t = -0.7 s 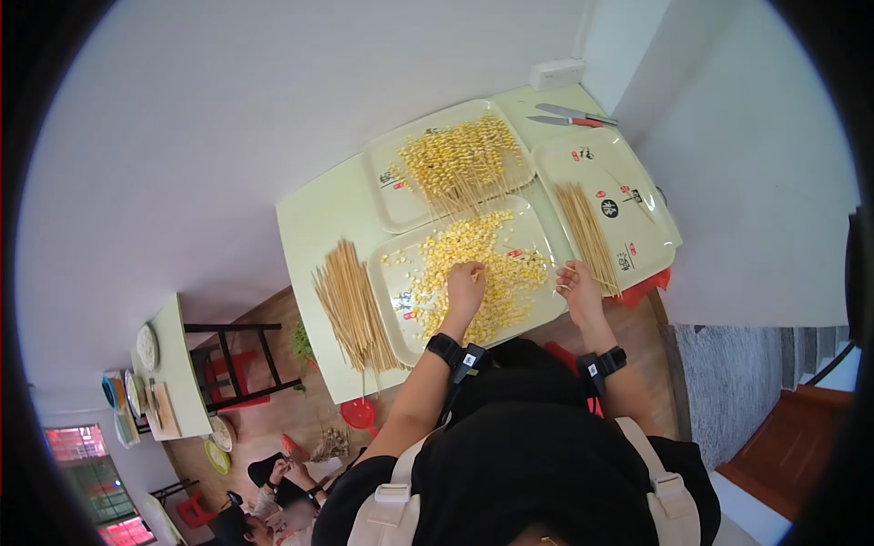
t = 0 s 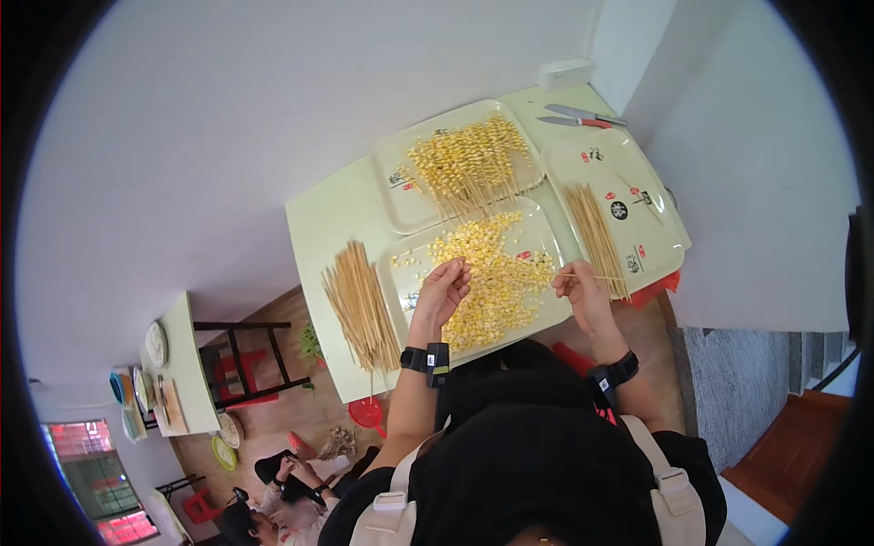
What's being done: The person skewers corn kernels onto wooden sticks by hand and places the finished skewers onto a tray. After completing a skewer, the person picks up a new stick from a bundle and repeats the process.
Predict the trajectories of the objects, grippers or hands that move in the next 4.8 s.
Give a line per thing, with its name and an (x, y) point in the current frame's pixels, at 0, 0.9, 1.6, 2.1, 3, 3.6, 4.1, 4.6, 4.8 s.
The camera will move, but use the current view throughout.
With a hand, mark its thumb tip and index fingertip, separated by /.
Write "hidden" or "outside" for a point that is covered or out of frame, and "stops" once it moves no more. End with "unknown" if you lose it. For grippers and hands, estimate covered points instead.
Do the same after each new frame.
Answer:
thin wooden skewer: (586, 277) (547, 287) (555, 281) (586, 286) (542, 287) (540, 299) (538, 307) (520, 324) (517, 320)
left hand: (455, 263)/(463, 260) (419, 287)/(428, 284) (442, 286)/(443, 283) (472, 295)/(467, 291) (423, 282)/(419, 281) (430, 277)/(426, 277) (431, 275)/(428, 273) (424, 278)/(421, 277) (423, 278)/(419, 277)
right hand: (579, 263)/(565, 272) (529, 274)/(516, 288) (544, 267)/(533, 276) (575, 271)/(564, 277) (521, 274)/(510, 287) (518, 288)/(510, 295) (515, 297)/(509, 300) (492, 312)/(489, 310) (489, 310)/(487, 308)

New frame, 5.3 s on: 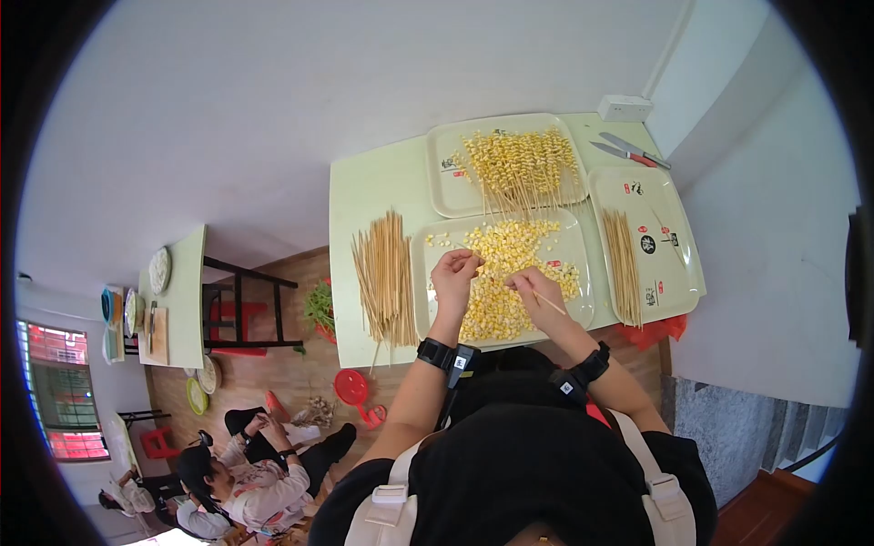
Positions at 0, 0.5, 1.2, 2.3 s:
thin wooden skewer: (539, 296) (535, 278) (593, 298) (522, 290)
left hand: (475, 257)/(472, 253) (482, 262)/(479, 258) (495, 292)/(495, 287) (427, 280)/(422, 277)
right hand: (517, 282)/(515, 282) (523, 264)/(513, 270) (584, 281)/(572, 286) (505, 278)/(499, 287)

